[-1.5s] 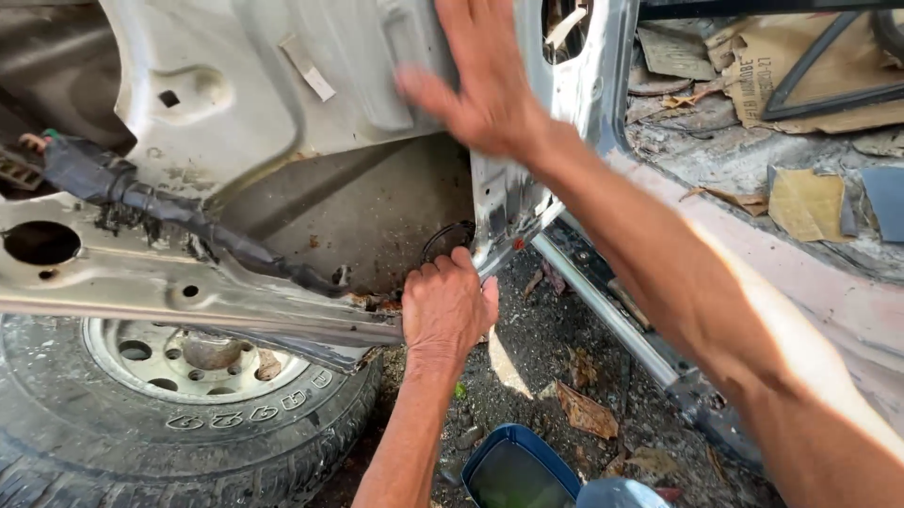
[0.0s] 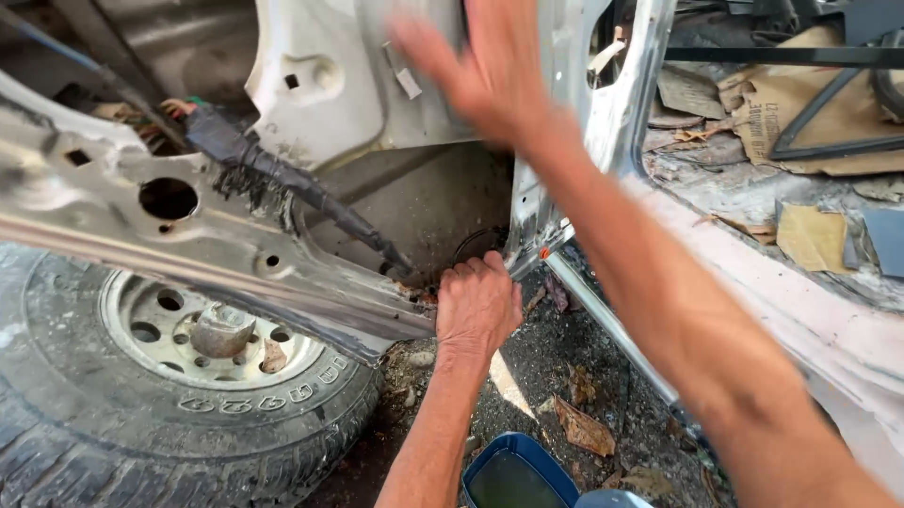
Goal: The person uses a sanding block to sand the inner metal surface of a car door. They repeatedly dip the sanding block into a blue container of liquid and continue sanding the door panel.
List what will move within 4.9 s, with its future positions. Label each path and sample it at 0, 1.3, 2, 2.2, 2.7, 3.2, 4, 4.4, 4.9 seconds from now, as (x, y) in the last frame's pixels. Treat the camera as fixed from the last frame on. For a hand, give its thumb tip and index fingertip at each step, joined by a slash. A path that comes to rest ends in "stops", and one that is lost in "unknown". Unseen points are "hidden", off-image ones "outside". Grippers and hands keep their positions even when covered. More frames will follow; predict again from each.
gray sandpaper sanding block: hidden hidden (497, 121) (485, 118) hidden hidden (474, 138) (486, 148) (500, 161)

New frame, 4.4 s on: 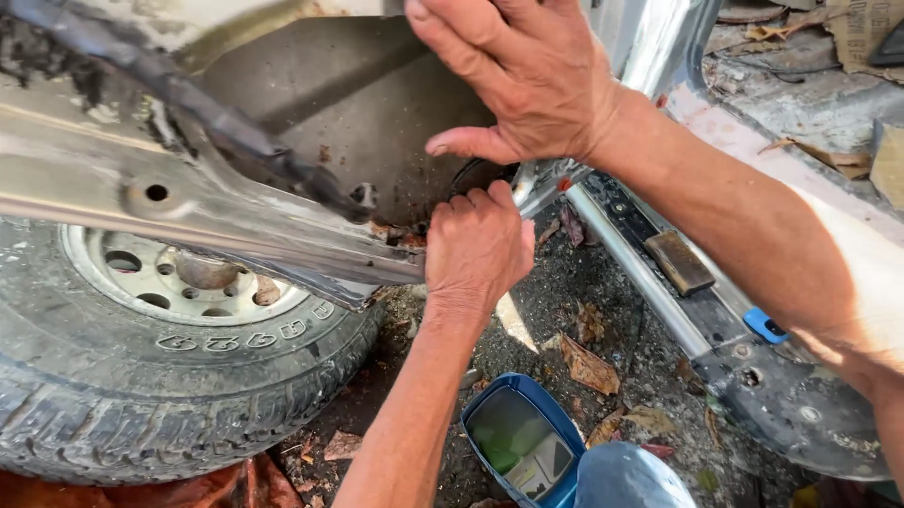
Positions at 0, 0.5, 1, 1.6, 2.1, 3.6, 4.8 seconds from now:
gray sandpaper sanding block: (496, 22) (516, 42) (538, 63) (562, 89) (565, 70) hidden (567, 87)
right hand: (436, 150)/(423, 20) (463, 155)/(446, 25) (496, 165)/(523, 63) (495, 137)/(547, 42) (490, 158)/(540, 50) unknown

